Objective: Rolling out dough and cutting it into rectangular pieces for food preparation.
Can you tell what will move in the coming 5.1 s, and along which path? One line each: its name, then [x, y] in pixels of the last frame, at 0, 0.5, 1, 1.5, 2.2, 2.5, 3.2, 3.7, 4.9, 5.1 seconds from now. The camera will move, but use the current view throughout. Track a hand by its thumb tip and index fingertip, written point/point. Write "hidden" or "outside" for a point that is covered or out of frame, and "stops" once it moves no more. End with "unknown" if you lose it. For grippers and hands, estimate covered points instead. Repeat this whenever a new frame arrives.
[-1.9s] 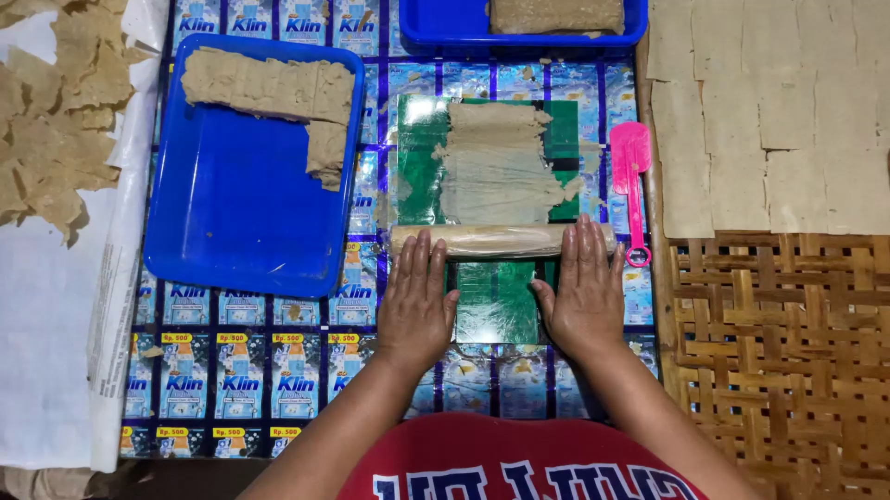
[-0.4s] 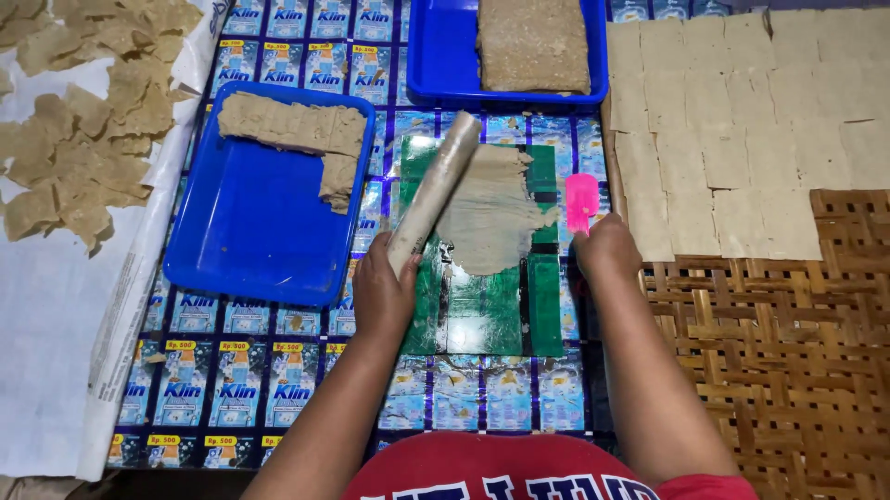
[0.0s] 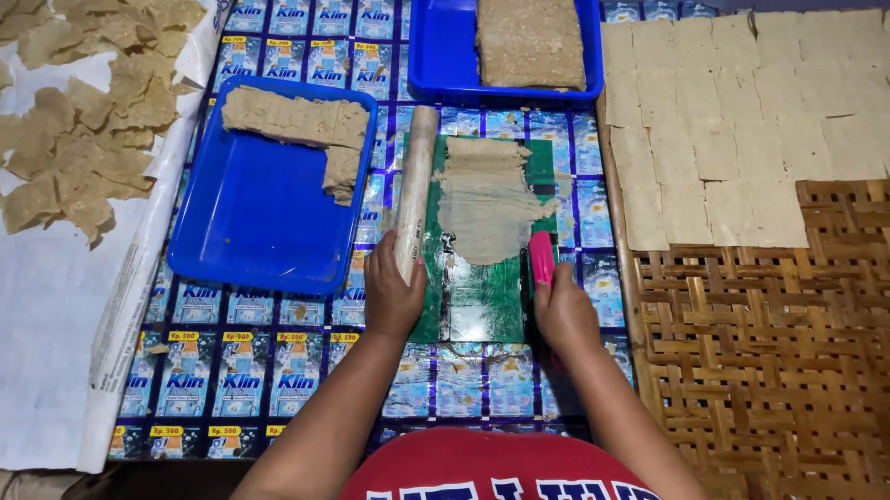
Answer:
plastic-wrapped rolling pin: [414, 196] [421, 193] [426, 195] [431, 194] [437, 193] [437, 194] [433, 197] stops
pink plastic spatula: [542, 264] [532, 260] [533, 219] [497, 226] [470, 244] [470, 223] [576, 186] [547, 183] [569, 224] [551, 226]
right hand: [541, 284]/[557, 275] [525, 279]/[540, 275] [528, 238]/[542, 232] [496, 244]/[512, 239] [468, 266]/[481, 259] [466, 247]/[480, 239] [594, 195]/[592, 190] [567, 185]/[569, 183] [594, 231]/[592, 224] [572, 230]/[572, 226]

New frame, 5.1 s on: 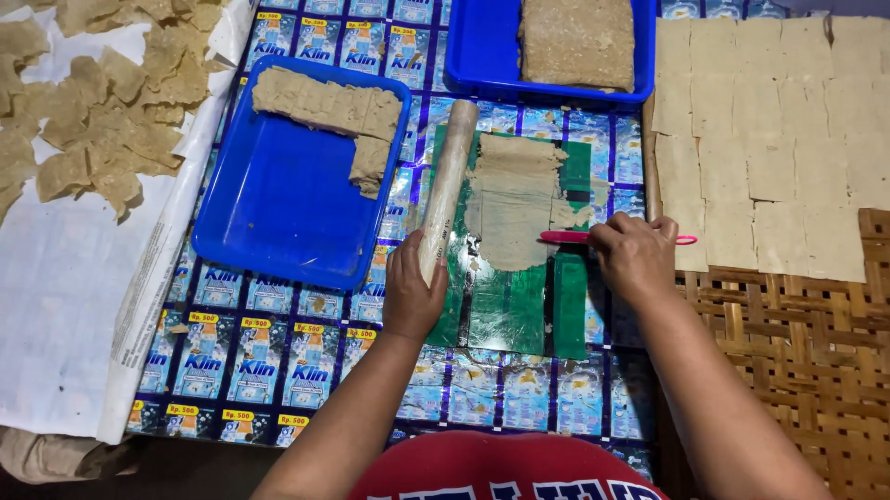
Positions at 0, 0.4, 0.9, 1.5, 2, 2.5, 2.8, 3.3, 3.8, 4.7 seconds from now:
pink plastic spatula: [572, 237] [521, 232] [572, 245] [567, 233] [565, 273] [507, 294] [565, 276] [572, 211] [574, 218] [606, 241]
thin rectangular dough piece: hidden hidden [513, 216] [513, 216] [513, 216] [513, 216] [513, 216] [545, 195] [496, 170] [750, 292]
folded dough scrap: hidden hidden [513, 254] [513, 254] [513, 254] [485, 258] stops
small ragged dough scrap: [570, 215] [570, 215] [570, 215] [579, 214] [589, 208] stops
left hand: [442, 261]/[420, 229] [442, 261]/[419, 229] [441, 259]/[417, 229] [442, 261]/[421, 230] [442, 262]/[420, 230] [440, 260]/[435, 230] [468, 252]/[455, 222] [552, 223]/[535, 192] [503, 172]/[494, 169] [617, 315]/[606, 269]
right hand: [594, 244]/[594, 239] [533, 240]/[544, 238] [565, 263]/[578, 271] [570, 254]/[583, 255] [559, 281]/[559, 296] [534, 323]/[520, 291] [592, 303]/[575, 278] [589, 224]/[575, 219] [579, 245]/[580, 217] [798, 278]/[764, 269]

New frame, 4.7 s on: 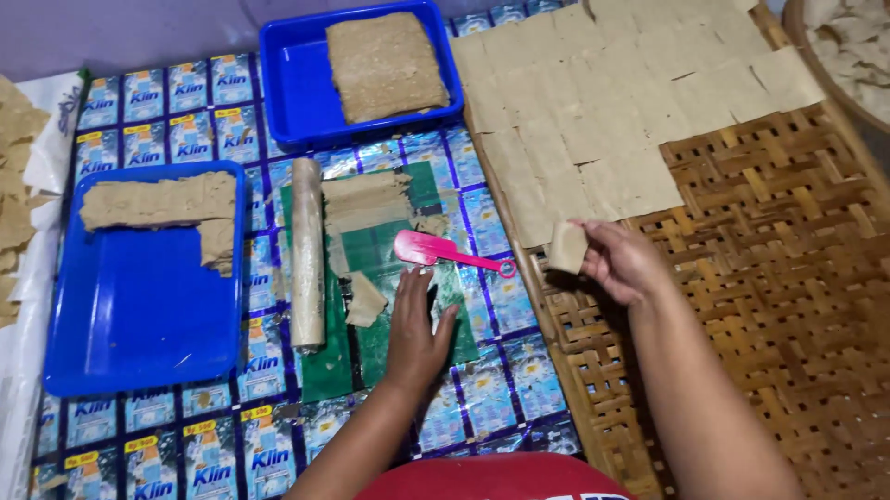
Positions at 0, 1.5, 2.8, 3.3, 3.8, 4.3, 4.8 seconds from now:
pink plastic spatula: [432, 250] [432, 250] [364, 266] [412, 233] [435, 221] [403, 207] [420, 159]
thin rectangular dough piece: [567, 247] [686, 168] [686, 168] [686, 168] [686, 168] [686, 168] hidden
folded dough scrap: [364, 300] [364, 300] [353, 248] [372, 208] [372, 208] hidden hidden
small ragged dough scrap: [431, 224] [431, 224] [431, 224] [431, 224] [425, 205] hidden hidden
left hand: [453, 308]/[427, 271] [450, 307]/[429, 274] [308, 331]/[303, 302] stops
right hand: [593, 223]/[570, 225] [650, 181]/[649, 163] [392, 280]/[371, 262] [406, 274]/[409, 270] [419, 251]/[422, 246] [408, 222]/[420, 220] [447, 166]/[434, 159]

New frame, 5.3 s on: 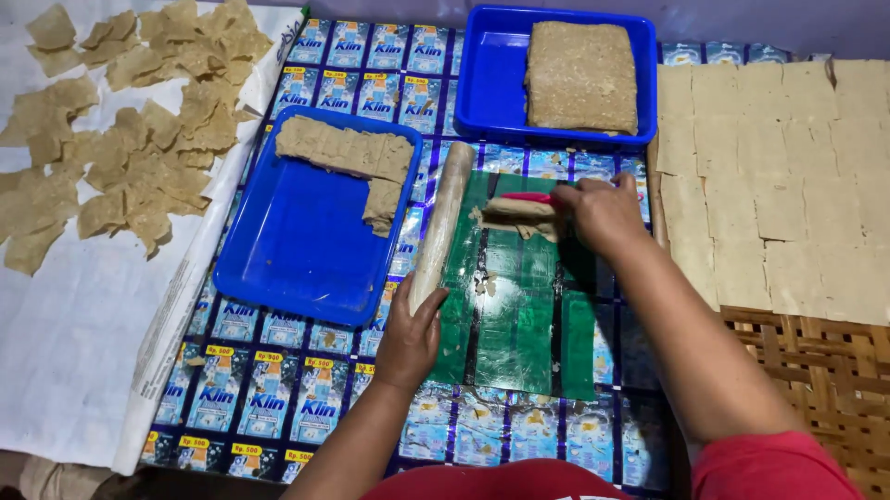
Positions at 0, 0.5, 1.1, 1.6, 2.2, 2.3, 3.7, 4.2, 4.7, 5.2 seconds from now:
plastic-wrapped rolling pin: [439, 229] [444, 232] [436, 228] [449, 213] [524, 213] [525, 201] [525, 205] [518, 206] [517, 208] [516, 217]
pink plastic spatula: [534, 199] [505, 244] [535, 232] [501, 299] stops
rolled sheet of tan dough: [520, 214] [530, 230] [512, 221] [516, 205] stops
left hand: [437, 315]/[446, 287] [439, 313]/[446, 288] [431, 311]/[438, 280] [434, 275]/[411, 234] [477, 229]/[495, 192] [491, 209]/[497, 180] [497, 180]/[492, 184] [472, 181]/[468, 186] [471, 189]/[468, 156] [476, 195]/[471, 161]
right hand: [564, 208]/[555, 195] [536, 282]/[515, 247] [560, 278]/[541, 239] [531, 246]/[533, 246] [566, 192]/[576, 203] [568, 178]/[576, 194] [576, 180]/[580, 197] [565, 183]/[570, 195] [561, 192]/[574, 150] [554, 199]/[578, 163]

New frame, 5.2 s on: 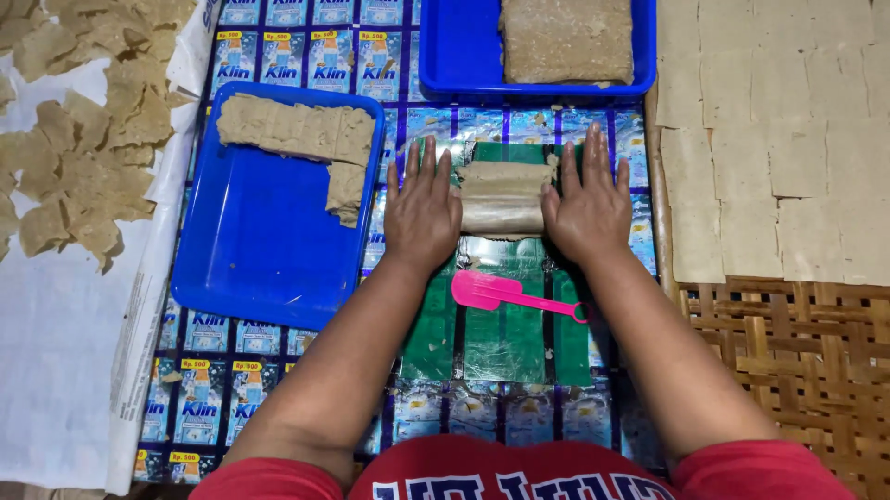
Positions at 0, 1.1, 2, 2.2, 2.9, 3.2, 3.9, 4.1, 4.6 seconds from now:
plastic-wrapped rolling pin: [501, 215] [496, 210] [490, 257] [491, 230] [490, 234] [491, 262] [501, 219] [508, 209] [491, 253]
left hand: [453, 193]/[444, 151] [439, 175]/[431, 130] [442, 265]/[424, 224] [445, 206]/[425, 171] [444, 225]/[437, 189] [438, 281]/[433, 242] [453, 182]/[436, 143] [451, 164]/[432, 118] [446, 261]/[436, 217]
right hand: [544, 188]/[571, 140] [542, 178]/[555, 133] [532, 270]/[564, 220] [537, 210]/[564, 164] [536, 220]/[557, 176] [537, 275]/[567, 227] [543, 175]/[577, 131] [543, 149]/[575, 101] [538, 244]/[545, 200]

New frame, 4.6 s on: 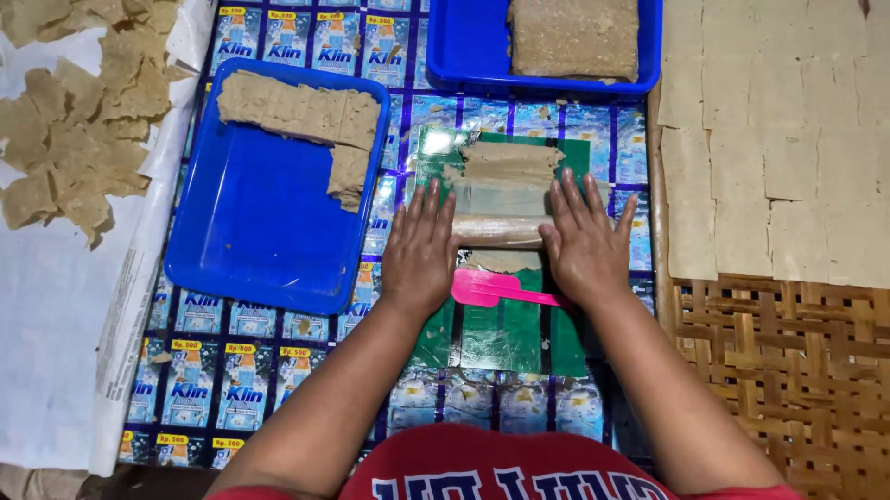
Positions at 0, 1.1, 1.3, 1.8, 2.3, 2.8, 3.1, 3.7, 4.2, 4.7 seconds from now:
plastic-wrapped rolling pin: [501, 232] [407, 244] [406, 242] [407, 236] stops
pink plastic spatula: [494, 289] [548, 342] [550, 325] [552, 287] [559, 237] [493, 282] [478, 292] [474, 246] [517, 227] [598, 231]
left hand: [456, 237]/[449, 193] [422, 315]/[396, 280] [423, 314]/[396, 279] [426, 311]/[398, 276] [426, 311]/[398, 274] [427, 311]/[398, 275] [427, 313]/[397, 276] [425, 310]/[395, 273] stops
right hand: [546, 227]/[556, 184] [546, 356]/[558, 351] [548, 333]/[563, 330] [549, 298]/[565, 294] [558, 250]/[574, 245] [495, 296]/[512, 293] [481, 305]/[497, 303] [480, 263]/[497, 260] [534, 240]/[546, 233] [624, 235]/[628, 229]

